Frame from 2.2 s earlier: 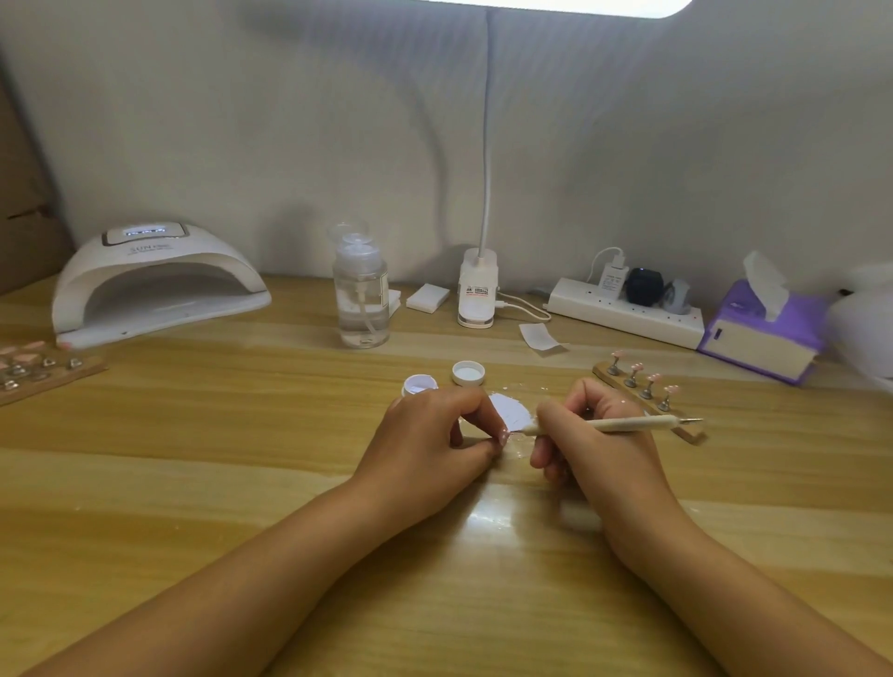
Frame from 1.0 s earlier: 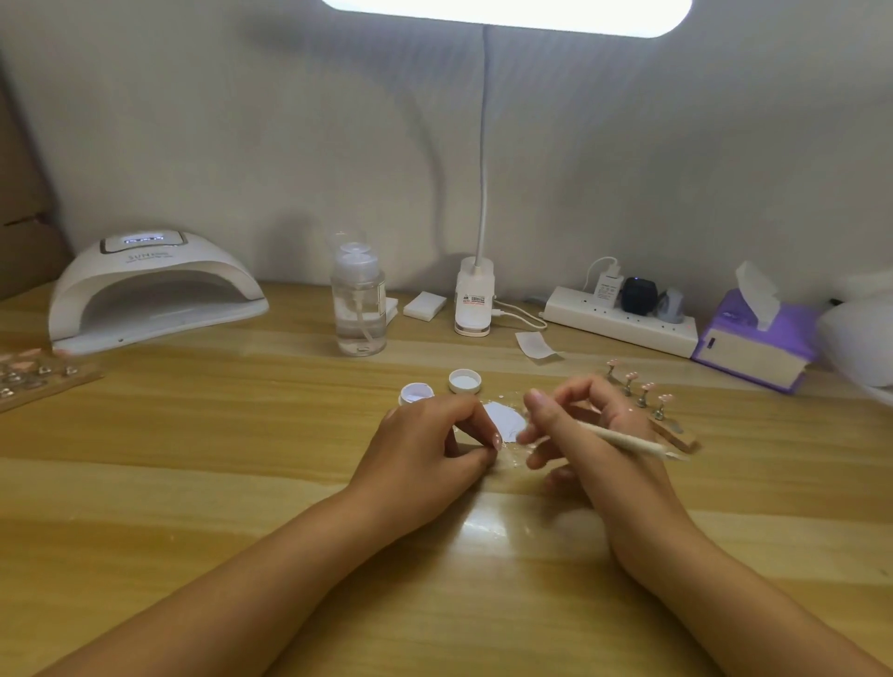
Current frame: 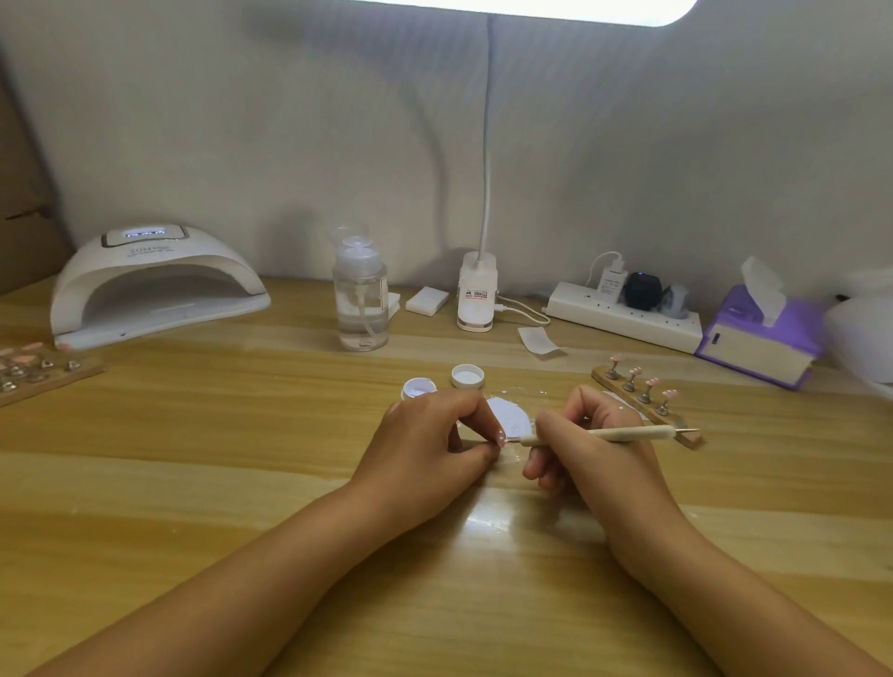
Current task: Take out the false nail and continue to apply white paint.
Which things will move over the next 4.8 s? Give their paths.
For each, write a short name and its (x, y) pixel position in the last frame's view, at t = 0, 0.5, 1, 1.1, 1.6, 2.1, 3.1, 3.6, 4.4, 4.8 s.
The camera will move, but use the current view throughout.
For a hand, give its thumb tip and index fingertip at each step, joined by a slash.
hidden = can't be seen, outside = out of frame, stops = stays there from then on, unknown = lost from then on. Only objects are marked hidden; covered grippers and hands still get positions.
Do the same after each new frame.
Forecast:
cream dotting tool: (600, 436) (601, 436) (596, 434) (595, 434) (598, 432) (656, 425) (631, 494) (780, 416) (721, 420) (727, 434)
false nail on a small metal stand: (501, 441) (500, 440) (500, 440) (499, 441) (500, 440) (498, 425) (561, 441) (728, 403) (698, 415) (703, 414)
left hand: (489, 449)/(498, 445) (489, 448)/(498, 444) (488, 448)/(499, 442) (488, 447)/(498, 441) (490, 448)/(499, 443) (493, 432)/(498, 429) (538, 452)/(566, 442) (530, 437)/(534, 430) (504, 417)/(512, 413) (425, 393)/(379, 352)
right hand: (532, 427)/(560, 439) (536, 430)/(569, 454) (531, 429)/(559, 443) (531, 431)/(558, 444) (535, 428)/(558, 444) (600, 353)/(606, 377) (545, 462)/(558, 451) (708, 401)/(713, 407) (670, 416)/(689, 420) (681, 424)/(695, 419)

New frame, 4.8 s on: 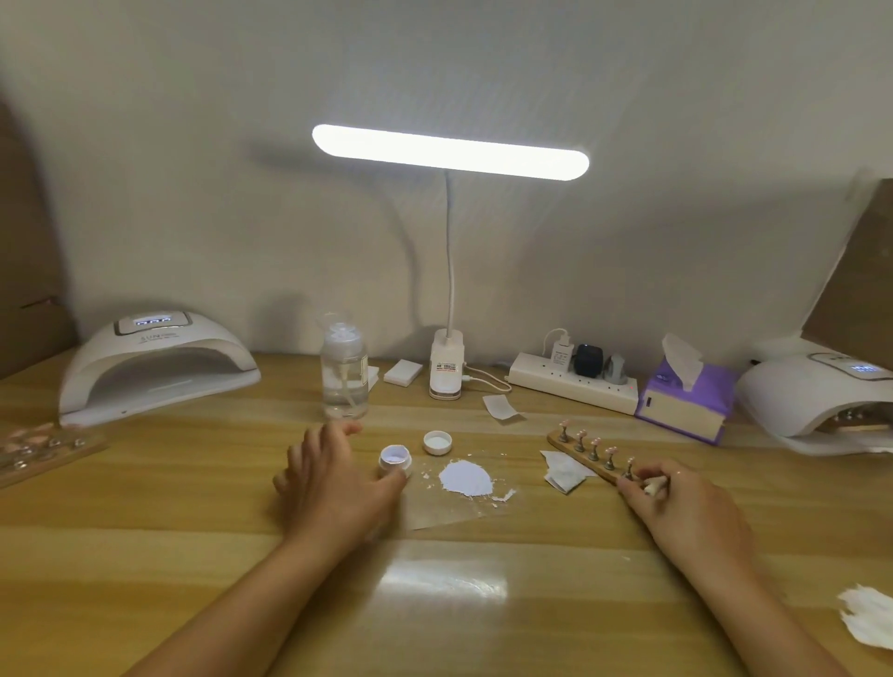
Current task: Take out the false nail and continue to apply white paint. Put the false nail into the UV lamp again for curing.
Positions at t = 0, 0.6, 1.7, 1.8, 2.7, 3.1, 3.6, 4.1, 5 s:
cream dotting tool: (654, 486) (645, 488) (539, 503) (518, 500) (531, 509) stops
wooden strip holding false nails: (596, 462) (596, 462) (596, 462) (596, 462) (596, 462) (597, 461) (534, 458) (534, 455) (656, 433)
false nail on a small metal stand: (629, 469) (627, 472) (627, 472) (627, 472) hidden hidden (582, 449) (583, 445) hidden
left hand: (400, 459)/(359, 423) (415, 464)/(392, 449) (413, 457)/(393, 438) (411, 456)/(386, 434) (407, 460)/(382, 439) (411, 463)/(394, 420) (480, 490)/(478, 425) (480, 476)/(483, 453) (650, 456)/(633, 451)
right hand: (617, 478)/(630, 474) (609, 483)/(643, 471) (539, 510)/(508, 486) (550, 511)/(507, 476) (600, 469)/(621, 453) (621, 478)/(627, 468) (580, 473)/(578, 440) (582, 465)/(577, 434) (778, 459)/(782, 445)

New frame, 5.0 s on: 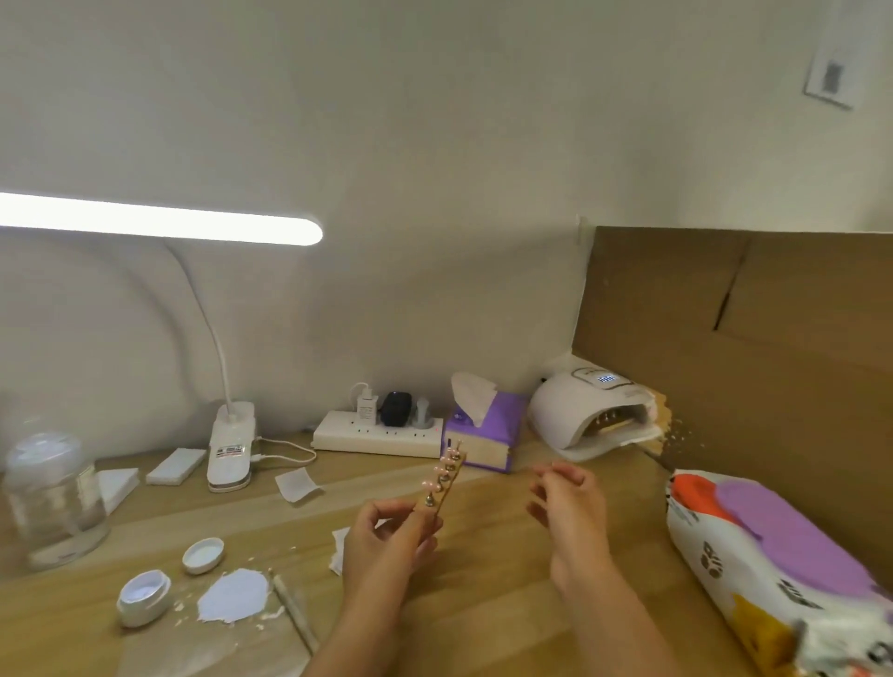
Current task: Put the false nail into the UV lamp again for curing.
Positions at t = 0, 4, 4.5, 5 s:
wooden strip holding false nails: (608, 420) hidden hidden (645, 433)

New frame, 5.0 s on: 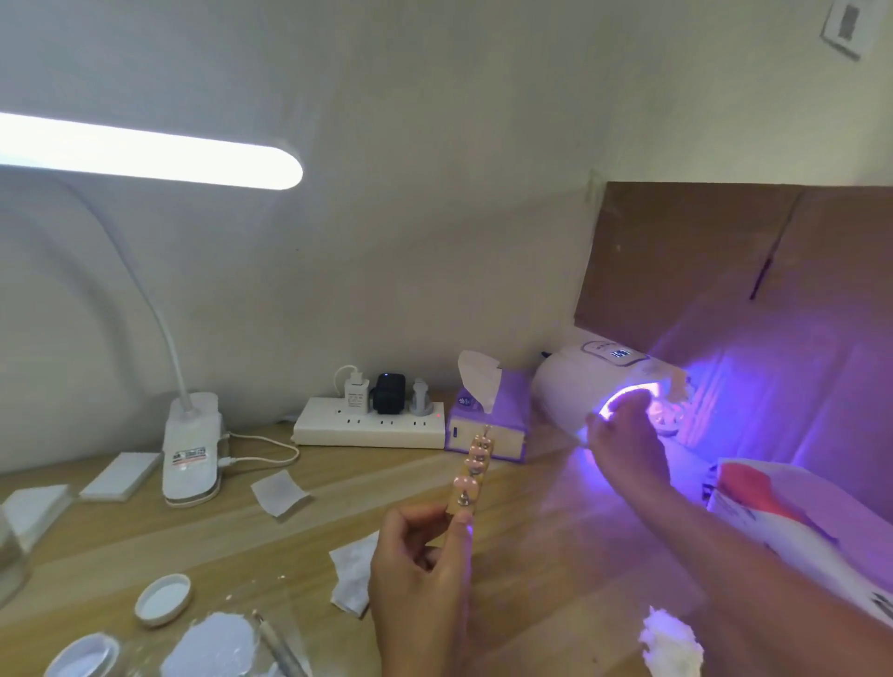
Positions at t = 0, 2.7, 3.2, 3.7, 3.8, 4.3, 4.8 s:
cream dotting tool: (280, 652) (280, 652) (280, 652) (280, 652) (280, 652) (289, 648) (299, 645)
wooden strip holding false nails: (472, 475) hidden (652, 430) hidden hidden hidden hidden
left hand: (462, 514)/(447, 518) (506, 544)/(507, 558) (482, 537)/(463, 563) (327, 583)/(307, 614) (142, 664)/outside unknown

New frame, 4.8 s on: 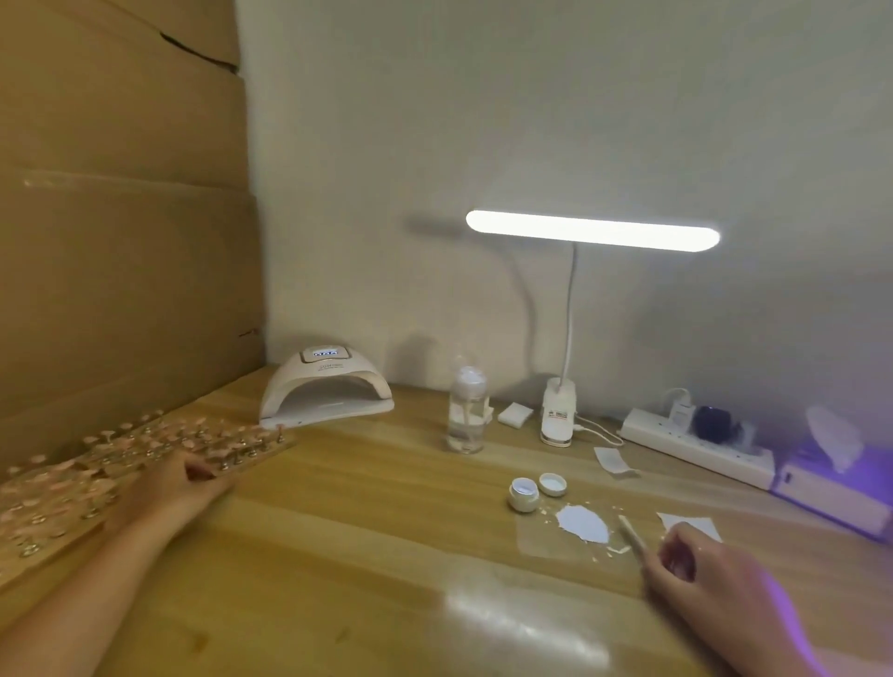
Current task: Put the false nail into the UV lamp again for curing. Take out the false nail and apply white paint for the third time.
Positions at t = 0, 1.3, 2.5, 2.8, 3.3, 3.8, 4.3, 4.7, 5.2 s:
cream dotting tool: (642, 549) (674, 507) (691, 527) (696, 522) (652, 532) (643, 541) (632, 545) (629, 543) (609, 544)
wooden strip holding false nails: (209, 465) (592, 588) (590, 582) (584, 576) (571, 570) (569, 571) stops
left hand: (240, 470)/(213, 476) (552, 585)/(555, 562) (561, 570)/(542, 557) (558, 583)/(560, 554) (549, 576)/(549, 549) (553, 568)/(549, 555) (556, 574)/(555, 562) (558, 578)/(549, 561) (566, 579)/(556, 568)
right hand: (637, 561)/(668, 582) (679, 497)/(686, 503) (701, 483)/(696, 510) (716, 480)/(668, 499) (632, 562)/(620, 530) (611, 572)/(617, 532) (595, 577)/(606, 537) (596, 579)/(604, 535) (568, 575)/(589, 536)

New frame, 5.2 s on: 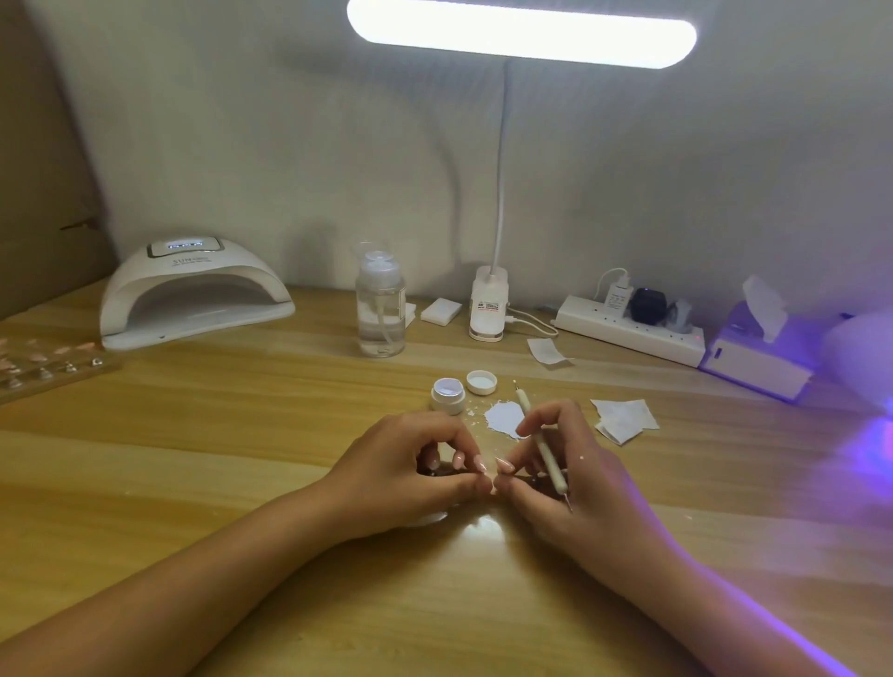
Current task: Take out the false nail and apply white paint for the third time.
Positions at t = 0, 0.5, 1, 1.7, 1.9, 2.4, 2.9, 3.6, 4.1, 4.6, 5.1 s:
cream dotting tool: (541, 441) (539, 444) (537, 444) (542, 450) (565, 442) (572, 441) (593, 430) (589, 424) (624, 406) (599, 412) (585, 417)
wooden strip holding false nails: (495, 484) (494, 482) (493, 482) (493, 484) (501, 489) (502, 489) (510, 467) (508, 466) (515, 468) (499, 458) (489, 453)
left hand: (493, 486)/(481, 475) (492, 487)/(483, 475) (493, 484)/(484, 473) (483, 480)/(485, 469) (481, 486)/(478, 464) (483, 490)/(483, 466) (472, 461)/(467, 453) (470, 454)/(466, 452) (472, 450)/(467, 448) (455, 453)/(455, 440) (448, 456)/(442, 444)
right hand: (495, 481)/(519, 436) (498, 479)/(516, 436) (501, 484)/(509, 440) (500, 483)/(517, 438) (523, 487)/(540, 436) (529, 483)/(546, 437) (546, 482)/(570, 425) (543, 479)/(573, 422) (628, 364)/(597, 388) (567, 386)/(579, 411) (554, 398)/(568, 421)

